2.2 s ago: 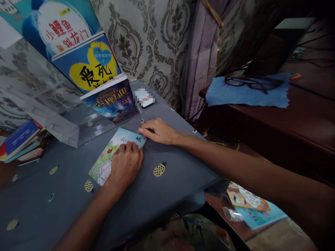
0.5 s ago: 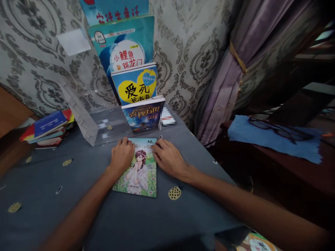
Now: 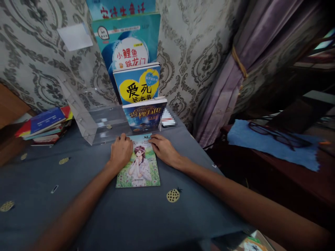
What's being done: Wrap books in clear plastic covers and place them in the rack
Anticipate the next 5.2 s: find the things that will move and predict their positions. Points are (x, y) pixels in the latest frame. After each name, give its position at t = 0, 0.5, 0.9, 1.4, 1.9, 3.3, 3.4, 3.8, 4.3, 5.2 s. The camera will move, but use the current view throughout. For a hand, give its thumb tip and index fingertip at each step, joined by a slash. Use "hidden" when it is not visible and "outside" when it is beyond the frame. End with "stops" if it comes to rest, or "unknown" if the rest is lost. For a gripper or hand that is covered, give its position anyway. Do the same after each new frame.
left hand: (130, 141)/(128, 143) (131, 141)/(128, 143) (132, 142)/(130, 143) (144, 151)/(149, 146) (160, 182)/(160, 169) (161, 179)/(157, 172) (160, 180)/(158, 173) (144, 193)/(150, 184) (125, 186)/(128, 184) (126, 146)/(126, 140)
right hand: (152, 144)/(146, 144) (152, 140)/(144, 139) (152, 140)/(145, 136) (151, 140)/(146, 136) (150, 141)/(146, 136) (167, 175)/(158, 174) (167, 174)/(158, 174) (165, 174)/(157, 173) (161, 174)/(154, 172) (144, 144)/(143, 136)

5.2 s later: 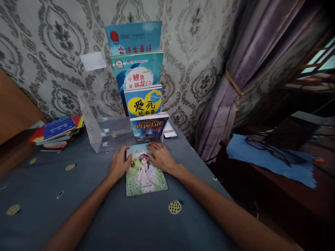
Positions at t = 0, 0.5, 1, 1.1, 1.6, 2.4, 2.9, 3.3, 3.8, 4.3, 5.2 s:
light green book with girl on cover: (144, 169) (145, 167) (146, 167) (145, 166) (148, 167) (146, 169) (130, 161) (111, 154) (100, 124) (120, 113) (133, 117)
left hand: (130, 155)/(130, 149) (130, 151)/(129, 150) (132, 151)/(132, 148) (131, 151)/(131, 148) (134, 154)/(136, 150) (134, 155)/(135, 149) (120, 148)/(121, 143) (99, 142)/(101, 134) (88, 121)/(86, 116) (111, 111)/(108, 101) (121, 116)/(130, 116)
right hand: (148, 153)/(146, 146) (149, 154)/(147, 147) (151, 150)/(150, 143) (151, 149)/(151, 141) (154, 144)/(152, 148) (152, 145)/(152, 150) (163, 121)/(165, 114) (163, 118)/(161, 122) (163, 118)/(162, 122) (163, 118)/(163, 123) (163, 118)/(160, 117)

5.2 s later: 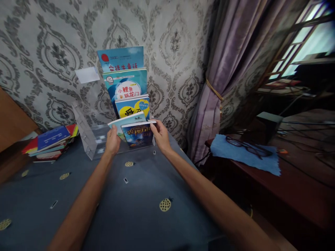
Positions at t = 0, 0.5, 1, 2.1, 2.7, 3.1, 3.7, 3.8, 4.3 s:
light green book with girl on cover: (125, 124) (131, 122) (138, 120) hidden hidden hidden hidden hidden hidden
right hand: (151, 123)/(149, 122) (151, 123)/(151, 121) (147, 128)/(146, 123) (148, 128)/(147, 122) (148, 130)/(149, 124) (148, 131)/(149, 125) (148, 140)/(150, 131) (147, 144)/(149, 134) (142, 158)/(137, 154)

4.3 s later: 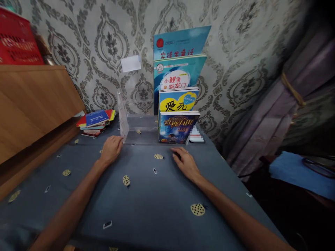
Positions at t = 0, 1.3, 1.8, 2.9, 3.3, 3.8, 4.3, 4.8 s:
thin blue booklet with white lettering: (97, 117) (94, 120) (100, 140) (105, 155) (105, 158) (113, 168) (135, 176) (155, 172)
left hand: (122, 140)/(123, 138) (98, 130)/(100, 128) (102, 153)/(106, 151) (105, 149)/(103, 143) (103, 147)/(101, 143) (113, 155)/(112, 148) (135, 160)/(135, 151) (156, 158)/(156, 149)
right hand: (174, 154)/(168, 150) (173, 155)/(167, 154) (173, 156)/(167, 154) (172, 157)/(166, 155) (172, 157)/(167, 155) (171, 157)/(167, 156) (169, 159)/(165, 158) (158, 172)/(156, 169)

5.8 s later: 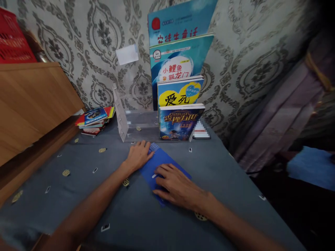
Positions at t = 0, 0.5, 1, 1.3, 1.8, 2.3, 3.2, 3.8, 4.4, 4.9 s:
thin blue booklet with white lettering: (161, 171) (166, 164) (167, 163) (166, 164) (165, 165) (164, 165) (166, 166) (165, 166) (165, 167) (170, 166)
left hand: (153, 151)/(149, 147) (151, 155)/(147, 151) (151, 154)/(149, 153) (151, 154)/(153, 151) (151, 154)/(153, 150) (157, 159)/(153, 152) (158, 159)/(162, 153) (146, 152)/(148, 153) (135, 175)/(146, 175) (156, 175)/(165, 175)
right hand: (153, 193)/(157, 189) (161, 185)/(150, 178) (165, 175)/(155, 170) (160, 172)/(156, 167) (167, 162)/(166, 157) (169, 161)/(167, 155) (177, 156)/(178, 155) (177, 157)/(177, 156) (177, 157)/(177, 156) (186, 145)/(181, 143)

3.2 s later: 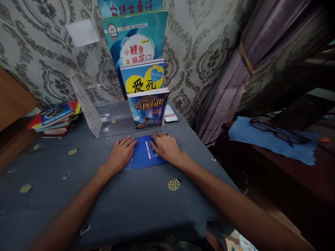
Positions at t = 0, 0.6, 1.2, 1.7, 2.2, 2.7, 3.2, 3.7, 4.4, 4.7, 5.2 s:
thin blue booklet with white lettering: (143, 152) (142, 153) (142, 153) (146, 152) (143, 149) (146, 150) (145, 155) (146, 160) (140, 137) (141, 135) (132, 130)
left hand: (135, 148)/(139, 141) (122, 143)/(125, 144) (113, 168)/(124, 166) (133, 163)/(142, 161) (160, 160)/(172, 159) (145, 165)/(152, 166) (147, 149)/(142, 137) (146, 147)/(137, 145) (129, 124)/(127, 130) (128, 128)/(126, 132) (124, 134)/(126, 136)
right hand: (152, 141)/(153, 140) (152, 142)/(152, 141) (152, 142)/(152, 141) (158, 130)/(154, 129) (159, 127)/(155, 131) (158, 132)/(154, 131) (158, 134)/(153, 131) (156, 137)/(152, 132) (157, 131)/(158, 133) (154, 136)/(155, 138) (162, 118)/(159, 124)

